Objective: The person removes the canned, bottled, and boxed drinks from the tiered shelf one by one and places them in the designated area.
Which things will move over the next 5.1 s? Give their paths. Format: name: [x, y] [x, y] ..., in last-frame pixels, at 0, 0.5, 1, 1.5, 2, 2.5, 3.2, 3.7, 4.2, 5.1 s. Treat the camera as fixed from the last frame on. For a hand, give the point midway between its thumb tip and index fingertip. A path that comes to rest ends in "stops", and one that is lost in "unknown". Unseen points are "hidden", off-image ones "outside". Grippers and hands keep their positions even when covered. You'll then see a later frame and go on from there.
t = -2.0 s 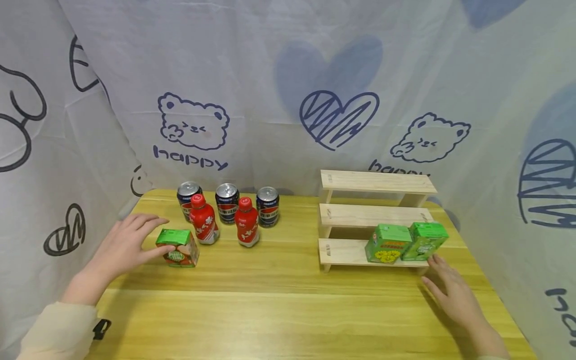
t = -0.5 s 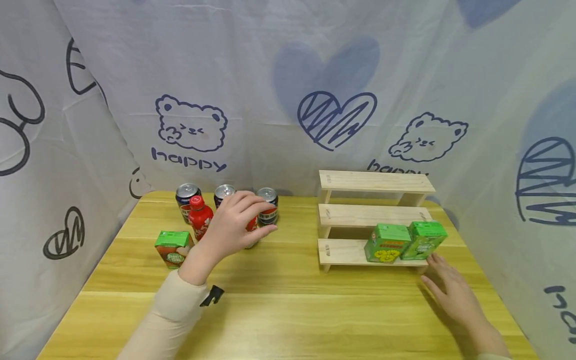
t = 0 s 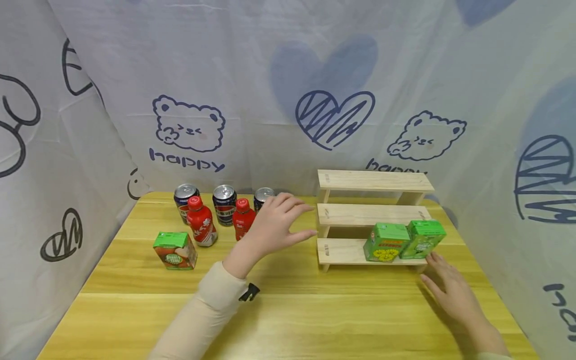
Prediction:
green drink carton with yellow lemons: [386, 243] [386, 243] [386, 243] [386, 243] [386, 243] [388, 242] [390, 244] [385, 245] [369, 246] [319, 250]
left hand: [312, 219] [339, 223] [360, 227] [374, 230] [380, 233] [381, 236] [383, 239] [379, 240] [363, 242] [315, 247]

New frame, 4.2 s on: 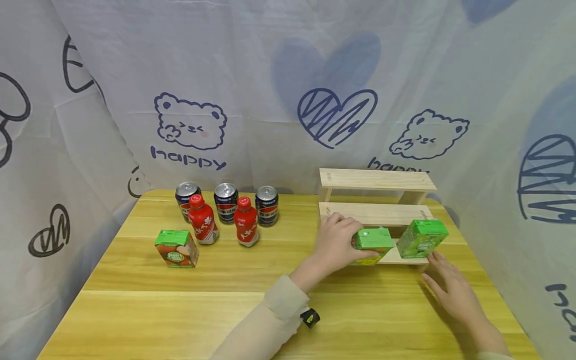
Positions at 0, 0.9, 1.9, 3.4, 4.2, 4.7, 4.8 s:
green drink carton with yellow lemons: [371, 245] [321, 248] [263, 250] [226, 251] [219, 250] stops
left hand: [365, 241] [316, 246] [260, 248] [226, 246] [217, 241] stops

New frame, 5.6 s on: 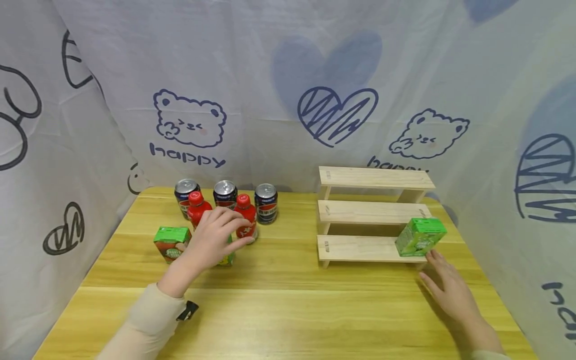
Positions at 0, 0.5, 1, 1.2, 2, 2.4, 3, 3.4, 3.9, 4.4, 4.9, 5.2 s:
green juice carton with green fruit print: [420, 237] [420, 237] [420, 237] [420, 237] [420, 237] [420, 237] [420, 237] [423, 237] [423, 238] [422, 242] [415, 240] [403, 240]
left hand: [251, 231] [292, 226] [327, 224] [339, 225] [383, 228] [397, 228] [409, 228] [411, 229] [411, 232] [410, 234] [402, 233] [391, 233]

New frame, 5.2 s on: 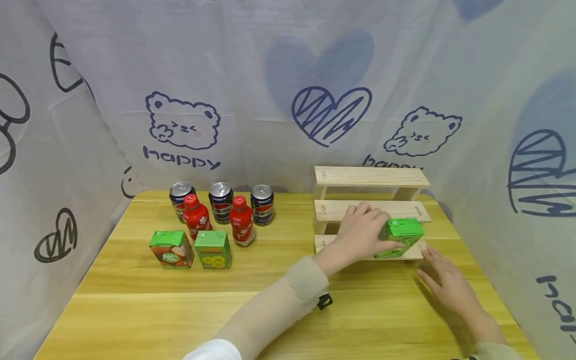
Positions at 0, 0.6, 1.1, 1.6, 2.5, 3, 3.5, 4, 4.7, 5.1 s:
green juice carton with green fruit print: [400, 238] [365, 236] [337, 239] [309, 242] [285, 252] [277, 252] [268, 250] [261, 250] stops
left hand: [387, 231] [354, 233] [328, 235] [300, 240] [277, 248] [270, 247] [262, 243] [257, 240] stops

